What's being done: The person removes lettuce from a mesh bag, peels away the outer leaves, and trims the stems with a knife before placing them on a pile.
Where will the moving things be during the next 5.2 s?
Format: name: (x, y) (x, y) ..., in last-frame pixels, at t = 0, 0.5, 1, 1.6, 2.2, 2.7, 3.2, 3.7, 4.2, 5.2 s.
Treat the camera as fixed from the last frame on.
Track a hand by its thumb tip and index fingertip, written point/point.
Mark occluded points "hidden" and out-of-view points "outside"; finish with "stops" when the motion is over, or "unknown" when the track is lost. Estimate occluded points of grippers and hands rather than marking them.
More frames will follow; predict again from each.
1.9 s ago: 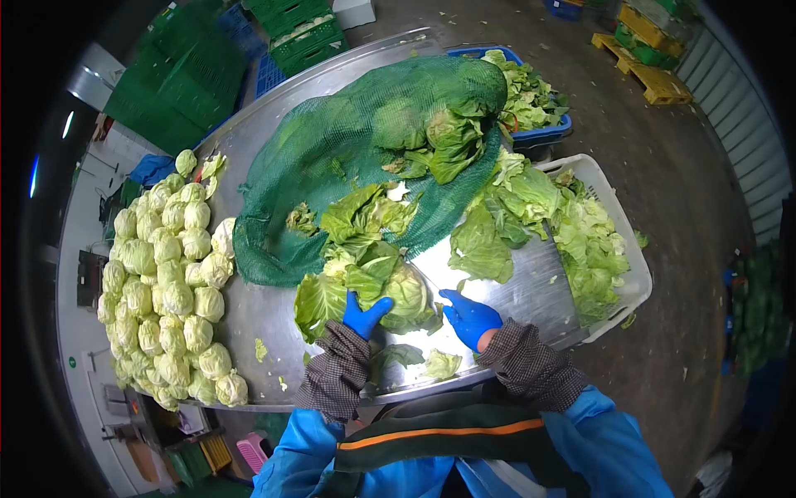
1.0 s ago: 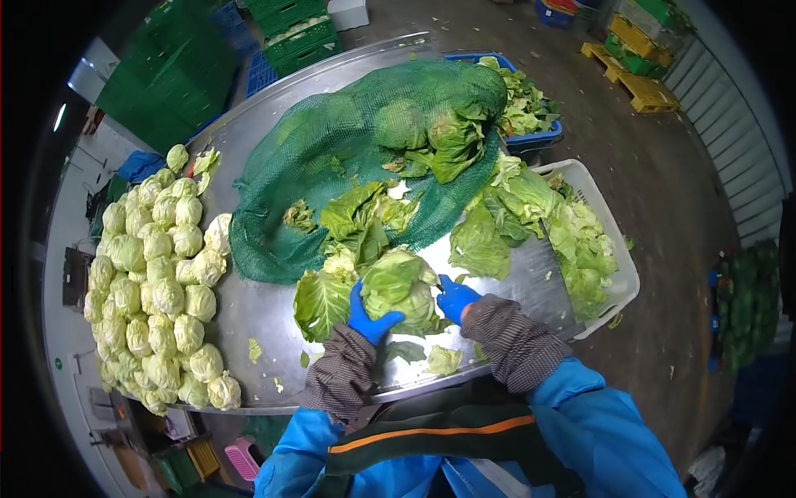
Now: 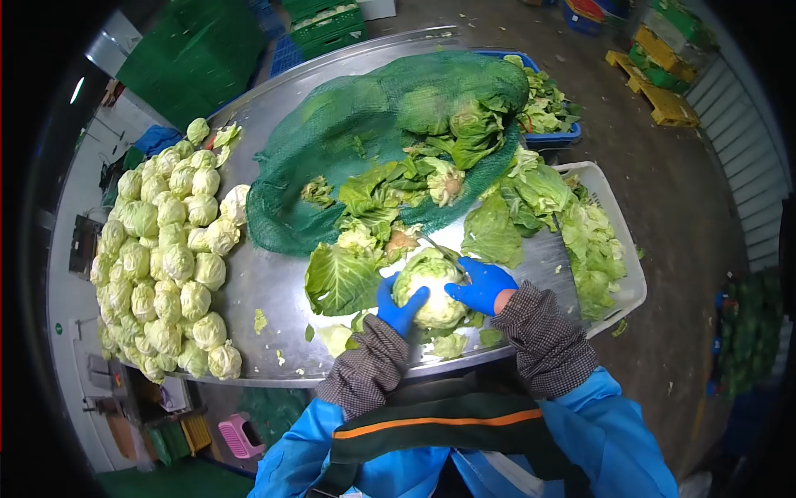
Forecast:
pale green lettuce head: (430, 290) (451, 273) (453, 275) (449, 282) (436, 279) (455, 279) (481, 276) (497, 276) (494, 281) (469, 282)
knife: (444, 254) (469, 266) (468, 261) (467, 256) (479, 248) (489, 240) (491, 264) hidden hidden hidden
left hand: (423, 291)/(402, 276) (446, 268)/(412, 271) (454, 287)/(415, 262) (449, 309)/(436, 247) (439, 289)/(408, 252) (455, 309)/(434, 252) (489, 302)/(463, 245) (504, 303)/(477, 242) (494, 313)/(474, 251) (476, 311)/(440, 257)
right hand: (447, 290)/(461, 263) (494, 291)/(500, 282) (477, 271)/(495, 251) (462, 288)/(482, 263) (487, 291)/(503, 264) (486, 275)/(497, 247) (511, 300)/(518, 283) (531, 295)/(535, 293) (516, 282)/(525, 273) (501, 304)/(518, 278)

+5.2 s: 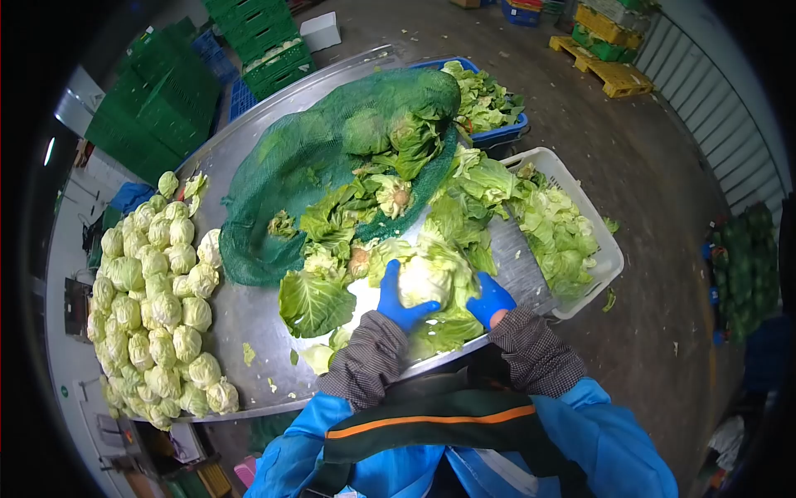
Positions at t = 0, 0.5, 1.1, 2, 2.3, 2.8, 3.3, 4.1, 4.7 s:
pale green lettuce head: (424, 281) (424, 268) (432, 251) (431, 256) (420, 278) (394, 260) (397, 253) (423, 270) (426, 265)
knife: hidden (445, 235) (442, 247) hidden hidden hidden (419, 213) (429, 269) (438, 261)
left hand: (436, 307)/(394, 264) (415, 278)/(390, 256) (449, 270)/(405, 235) (444, 282)/(405, 238) (431, 310)/(400, 257) (410, 269)/(384, 242) (321, 254)/(385, 241) (443, 292)/(394, 247) (446, 292)/(400, 256)
right hand: (463, 298)/(477, 270) (442, 257)/(455, 252) (464, 266)/(468, 265) (451, 253)/(461, 239) (455, 247)/(460, 234) (459, 255)/(466, 241) (423, 269)/(429, 213) (459, 294)/(463, 291) (454, 263)/(460, 252)

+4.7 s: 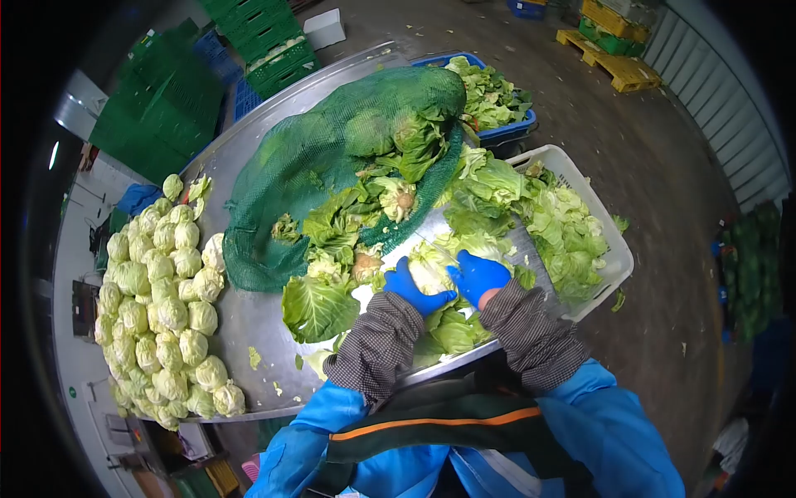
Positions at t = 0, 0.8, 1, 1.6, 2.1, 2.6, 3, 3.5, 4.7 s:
pale green lettuce head: (430, 273) (429, 283) (418, 286) (421, 308) (378, 289) (372, 279) (311, 294) (138, 306) hidden
knife: (442, 269) (453, 258) (465, 264) hidden hidden (399, 239) (336, 265) (333, 300) (403, 172)
left hand: (450, 300)/(404, 262) (445, 312)/(403, 270) (427, 299)/(395, 271) (409, 307)/(402, 274) (349, 274)/(402, 259) (322, 266)/(374, 255) (284, 291)/(305, 273) (147, 298)/(128, 305) (356, 171)/(350, 168)
right hand: (458, 271)/(465, 259) (453, 300)/(461, 279) (465, 303)/(468, 285) (442, 270)/(452, 242) (475, 244)/(491, 212) (401, 277)/(402, 262) (346, 305)/(347, 273) (344, 325)/(345, 316) (411, 173)/(414, 163)

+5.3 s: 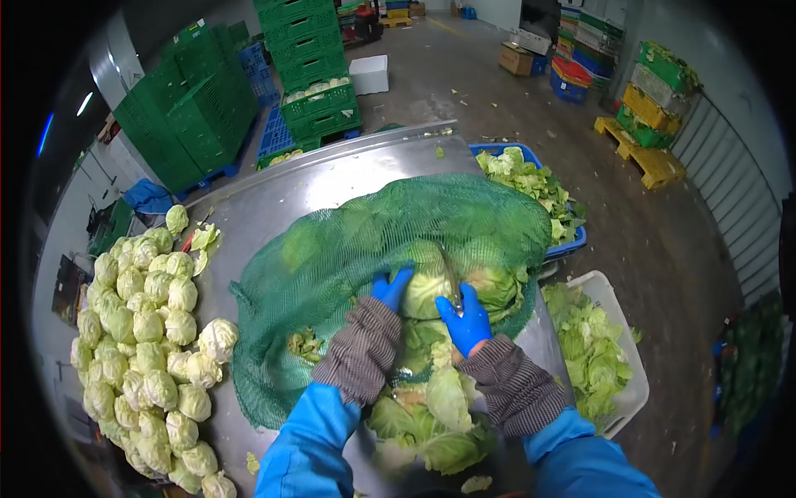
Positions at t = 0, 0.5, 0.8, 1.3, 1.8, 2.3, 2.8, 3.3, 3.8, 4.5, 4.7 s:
green lettuce head: (425, 286) (403, 446) (408, 451) (410, 444) (409, 461) (402, 482) (404, 485) (393, 473) (398, 480) (391, 456) (392, 466)
knife: (453, 284) (440, 426) (440, 443) hidden hidden hidden (443, 431) hidden hidden (401, 443) (404, 437)
lettuce stem end with leaves: hidden hidden hidden hidden hidden (512, 371) (532, 374) stops
left hand: (408, 272)/(396, 263) (419, 476)/(372, 439) (422, 461)/(383, 426) (427, 451)/(378, 421) (412, 475)/(367, 435) (397, 486)/(375, 445) (400, 492)/(382, 452) (372, 466)/(369, 445) (390, 480)/(366, 446) (405, 470)/(362, 419) (405, 476)/(363, 423)
right hand: (439, 303)/(458, 290) (442, 456)/(439, 444) (459, 475)/(459, 455) (450, 448)/(452, 441) (450, 458)/(453, 450) (500, 437)/(505, 427) (444, 460)/(445, 445) (435, 472)/(457, 434) (474, 468)/(485, 439) (429, 457)/(432, 444) (414, 458)/(419, 435)

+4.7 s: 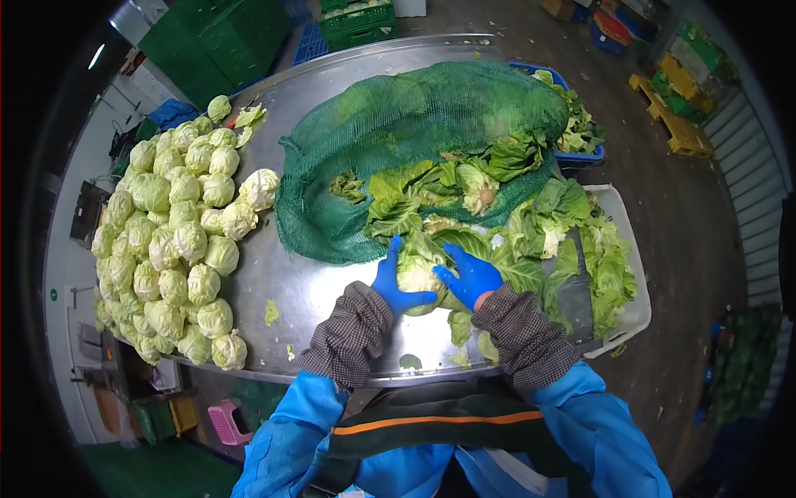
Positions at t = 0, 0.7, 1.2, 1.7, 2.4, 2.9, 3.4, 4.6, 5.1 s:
green lettuce head: (419, 281) (425, 288) (447, 278) (440, 297) (461, 299) (472, 282) (463, 305) (456, 306) (450, 280)
knife: (435, 247) (459, 261) (475, 270) hidden hidden hidden hidden hidden hidden
left hand: (430, 298)/(395, 243) (436, 315)/(398, 255) (463, 312)/(420, 261) (453, 327)/(416, 276) (457, 323)/(451, 270) (485, 306)/(448, 265) (460, 330)/(450, 276) (440, 327)/(458, 280) (468, 301)/(427, 257)
right hand: (443, 268)/(449, 249) (448, 297)/(457, 266) (483, 289)/(489, 285) (482, 273)/(491, 263) (479, 297)/(484, 270) (508, 301)/(510, 297) (492, 273)/(504, 258) (484, 303)/(498, 270) (472, 284)/(474, 269)

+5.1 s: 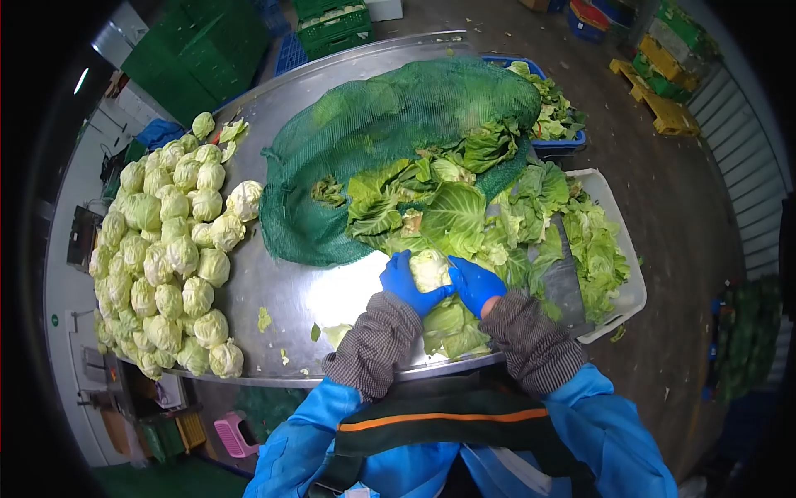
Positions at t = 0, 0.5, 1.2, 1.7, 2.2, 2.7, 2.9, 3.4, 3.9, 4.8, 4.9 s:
green lettuce head: (429, 273) (449, 262) (421, 283) (414, 290) (413, 296) (402, 287) (402, 279) (408, 287) (424, 282) (471, 287) (472, 283)
knife: hidden hidden hidden hidden (465, 222) (506, 206) (483, 226) (434, 258) (452, 254) (472, 290) (472, 283)
left hand: (449, 292)/(405, 252) (465, 285)/(418, 247) (437, 310)/(394, 263) (427, 300)/(398, 266) (408, 301)/(376, 247) (370, 271)/(404, 258) (365, 264)/(401, 254) (397, 291)/(388, 265) (435, 303)/(405, 263) (480, 314)/(443, 271) (481, 312)/(445, 272)
right hand: (451, 275)/(453, 260) (479, 263)/(484, 261) (440, 279)/(464, 247) (466, 274)/(480, 248) (448, 255)/(451, 255) (480, 242)/(477, 242) (464, 257)/(476, 227) (440, 263)/(419, 279) (439, 284)/(457, 260) (494, 316)/(498, 312) (496, 308)/(497, 305)

